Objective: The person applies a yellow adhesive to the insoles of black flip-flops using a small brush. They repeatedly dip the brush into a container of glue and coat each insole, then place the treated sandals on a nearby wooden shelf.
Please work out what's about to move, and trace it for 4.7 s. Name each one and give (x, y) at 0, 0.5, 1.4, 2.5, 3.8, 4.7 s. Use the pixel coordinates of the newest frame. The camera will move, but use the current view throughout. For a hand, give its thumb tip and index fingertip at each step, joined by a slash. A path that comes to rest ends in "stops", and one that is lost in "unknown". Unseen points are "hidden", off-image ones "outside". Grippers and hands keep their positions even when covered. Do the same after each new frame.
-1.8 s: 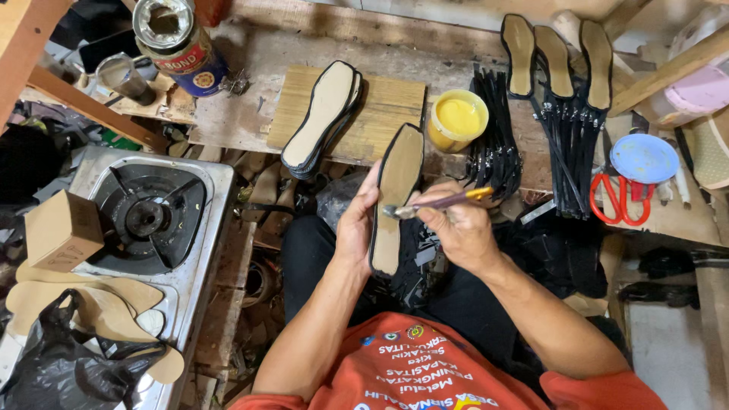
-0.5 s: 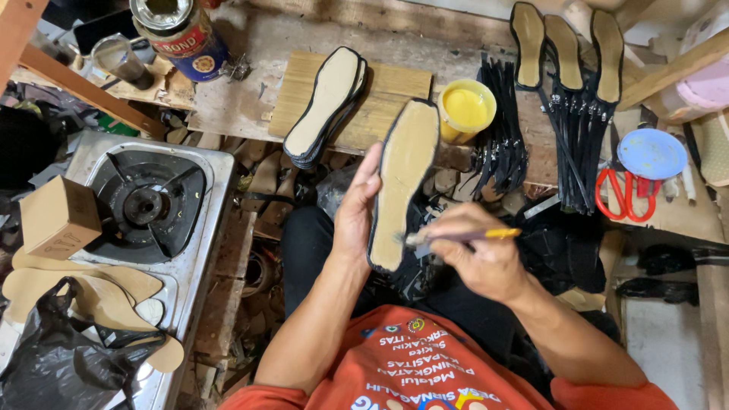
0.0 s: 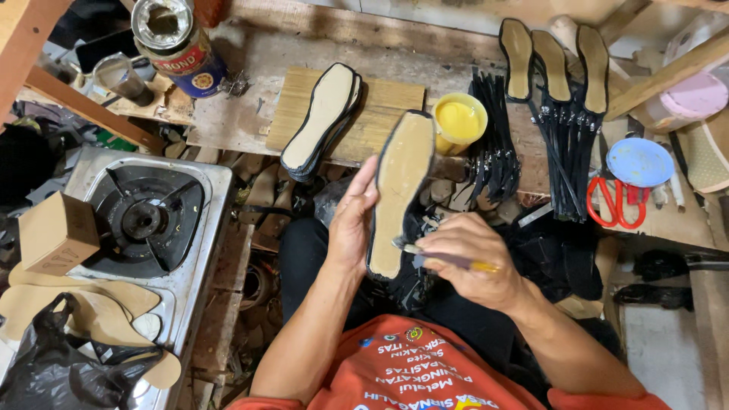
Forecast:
small brush with purple and yellow handle: (447, 257) (437, 208) (509, 62) (527, 139) (456, 268) (419, 240)
stack of black-edged tan insoles: (322, 123) (322, 123) (322, 123) (322, 123) (352, 100) (407, 312)
tan insole with black edge: (400, 196) (399, 171) (489, 45) (486, 51) stops
tan insole with black edge: (319, 117) (319, 117) (319, 117) (319, 117) (365, 100) (417, 316)
left hand: (374, 193)/(379, 157) (379, 171)/(369, 138) (394, 152)/(391, 134) (394, 154)/(392, 131) (341, 140)/(313, 114) (374, 317)/(420, 293)
right hand: (429, 267)/(433, 251) (424, 248)/(450, 188) (501, 78)/(523, 47) (513, 129)/(529, 108) (448, 267)/(453, 247) (423, 269)/(416, 223)

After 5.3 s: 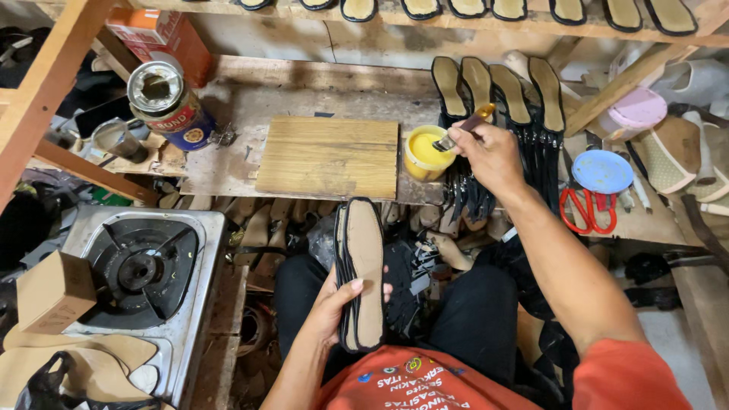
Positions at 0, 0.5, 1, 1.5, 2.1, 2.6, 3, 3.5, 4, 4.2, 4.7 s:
small brush with purple and yellow handle: (465, 126) (469, 113) (461, 153) (445, 172) (414, 245) (432, 242) (453, 127) (464, 148) (434, 191) (420, 243) (439, 233)
stack of black-edged tan insoles: (359, 274) (356, 262) (373, 258) (390, 263) (372, 239) (350, 235) (355, 249) (362, 255) (373, 255) (368, 244) (363, 246)
tan insole with black edge: (366, 273) (363, 261) (380, 255) (398, 260) (379, 235) (357, 230) (363, 245) (368, 254) (379, 254) (374, 241) (372, 243)
left hand: (360, 282)/(364, 255) (354, 262)/(361, 241) (371, 257)/(378, 235) (387, 265)/(395, 239) (364, 235)/(372, 217) (348, 228)/(361, 215) (351, 245)/(361, 236) (352, 253)/(365, 238) (365, 252)/(378, 233) (360, 242)/(368, 218) (361, 247)/(362, 221)
right hand: (454, 130)/(451, 129) (457, 116)/(460, 127) (451, 155)/(451, 166) (420, 186)/(429, 175) (399, 262)/(401, 252) (427, 258)/(427, 248) (442, 134)/(448, 133) (450, 161)/(449, 163) (421, 204)/(420, 199) (409, 257)/(408, 249) (423, 248)/(422, 245)

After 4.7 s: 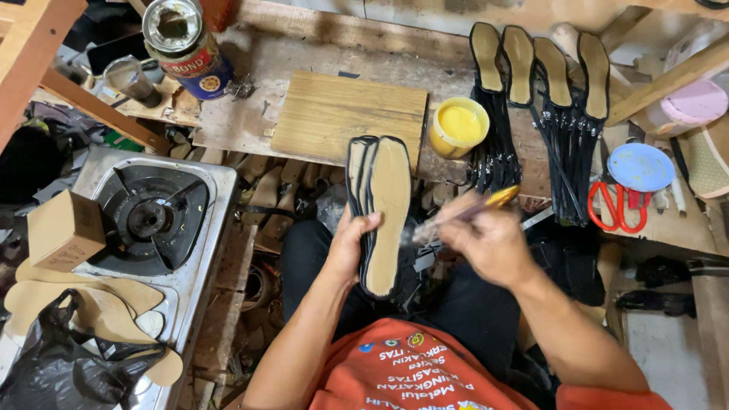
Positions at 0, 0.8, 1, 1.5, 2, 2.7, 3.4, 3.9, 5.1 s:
small brush with purple and yellow handle: (461, 214) (436, 209) (490, 174) (442, 223) (435, 209) (500, 45) (482, 54) (486, 92) (473, 164)
stack of black-edged tan insoles: (377, 219) (394, 233) (396, 235) (347, 207) (342, 194) (330, 121) (329, 122) (328, 124) (390, 241)
tan insole with black edge: (387, 216) (405, 238) (405, 238) (363, 202) (370, 186) (457, 52) (451, 52) stops
tan insole with black edge: hidden hidden hidden hidden (353, 195) (345, 132) (343, 134) (342, 137) (404, 246)
left hand: (376, 219)/(378, 193) (397, 239)/(399, 208) (394, 242)/(396, 209) (357, 209)/(344, 183) (352, 189)/(333, 165) (346, 125)/(319, 104) (344, 125)/(318, 102) (345, 125)/(330, 106) (394, 245)/(399, 214)
right hand: (443, 228)/(441, 224) (427, 214)/(427, 204) (458, 183)/(455, 175) (432, 229)/(436, 208) (425, 238)/(436, 188) (482, 70)/(509, 30) (468, 62)/(479, 41) (474, 99)/(482, 102) (444, 176)/(449, 164)

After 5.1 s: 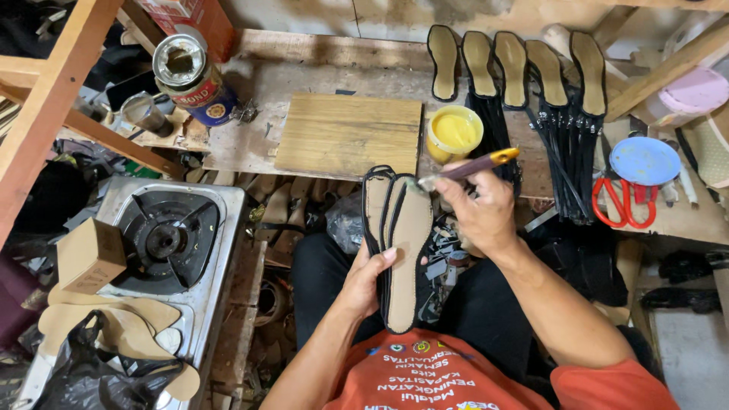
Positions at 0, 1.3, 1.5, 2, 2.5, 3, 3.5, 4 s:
small brush with purple and yellow handle: (466, 170) (491, 113) (476, 111) (469, 157) (452, 182) (445, 183) (425, 260) (470, 248)
stack of black-edged tan insoles: (392, 249) (356, 232) (363, 236) (376, 239) (375, 236) (380, 233) (357, 221) (328, 204)
tan insole with black edge: (406, 254) (371, 235) (377, 242) (388, 246) (388, 245) (391, 240) (372, 223) (346, 200)
left hand: (395, 253)/(399, 222) (355, 223)/(364, 208) (360, 231)/(366, 215) (372, 236)/(380, 214) (373, 238)/(383, 212) (375, 231)/(386, 208) (351, 212)/(370, 199) (325, 202)/(329, 180)
right hand: (438, 182)/(443, 171) (475, 122)/(482, 119) (465, 119)/(474, 118) (457, 170)/(456, 168) (431, 194)/(427, 189) (428, 194)/(425, 188) (407, 278)/(406, 267) (445, 262)/(440, 245)

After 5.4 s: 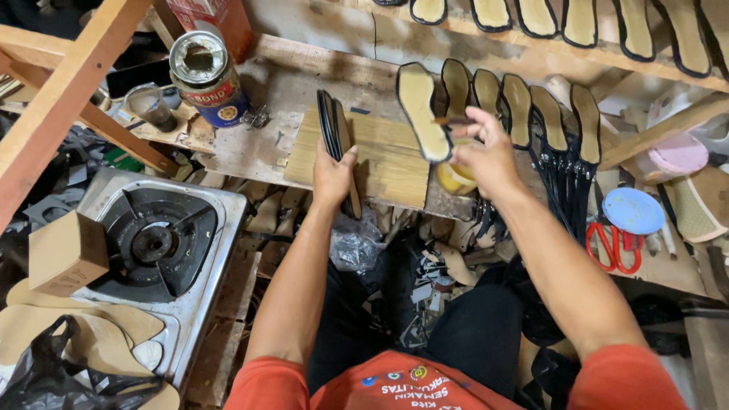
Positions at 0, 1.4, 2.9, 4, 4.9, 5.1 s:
small brush with purple and yellow handle: (453, 121) (493, 124) (478, 203) (504, 212) (514, 167) (505, 177)
stack of black-edged tan insoles: (337, 153) (330, 152) (410, 266) (358, 225) (376, 249) (386, 252)
tan insole with black edge: (423, 112) (427, 91) stops
tan insole with black edge: (347, 159) (342, 157) (423, 274) (373, 229) (390, 258) (400, 262)
left hand: (352, 147)/(333, 132) (344, 148)/(338, 145) (404, 257)/(413, 234) (351, 211)/(376, 207) (371, 241)/(385, 228) (383, 246)/(394, 224)
right hand: (458, 153)/(469, 109) (481, 131)/(482, 131) (455, 213)/(457, 203) (480, 226)/(483, 219) (500, 174)/(504, 174) (486, 190)/(484, 184)

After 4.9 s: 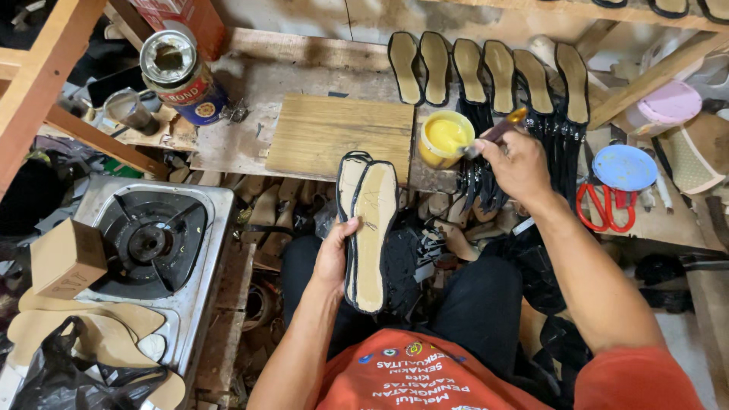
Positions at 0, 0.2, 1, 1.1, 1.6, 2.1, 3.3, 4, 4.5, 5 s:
small brush with purple and yellow handle: (492, 134) (481, 145) (425, 243) (421, 253) (425, 272) (409, 217) (395, 57) (443, 53) (468, 105) (497, 119)
stack of black-edged tan insoles: (361, 230) (370, 232) (372, 218) (366, 215) (323, 207) (305, 200) (302, 142) (300, 142) (317, 154) (370, 228)
tan insole with black edge: (372, 237) (381, 240) (384, 224) (379, 220) (341, 202) (342, 192) (369, 60) (375, 64) stops
left hand: (354, 222)/(369, 208) (365, 226)/(377, 204) (365, 210)/(376, 193) (359, 205)/(377, 196) (315, 196)/(329, 180) (324, 199)/(311, 176) (305, 128)/(296, 127) (305, 130)/(300, 128) (322, 145)/(319, 142) (364, 221)/(371, 204)
right hand: (477, 143)/(483, 142) (463, 160)/(462, 155) (409, 253)/(414, 243) (405, 263)/(411, 251) (414, 288)/(414, 277) (399, 241)/(404, 200) (385, 75)/(402, 38) (430, 70)/(432, 65) (458, 113)/(466, 115) (486, 123)/(487, 130)

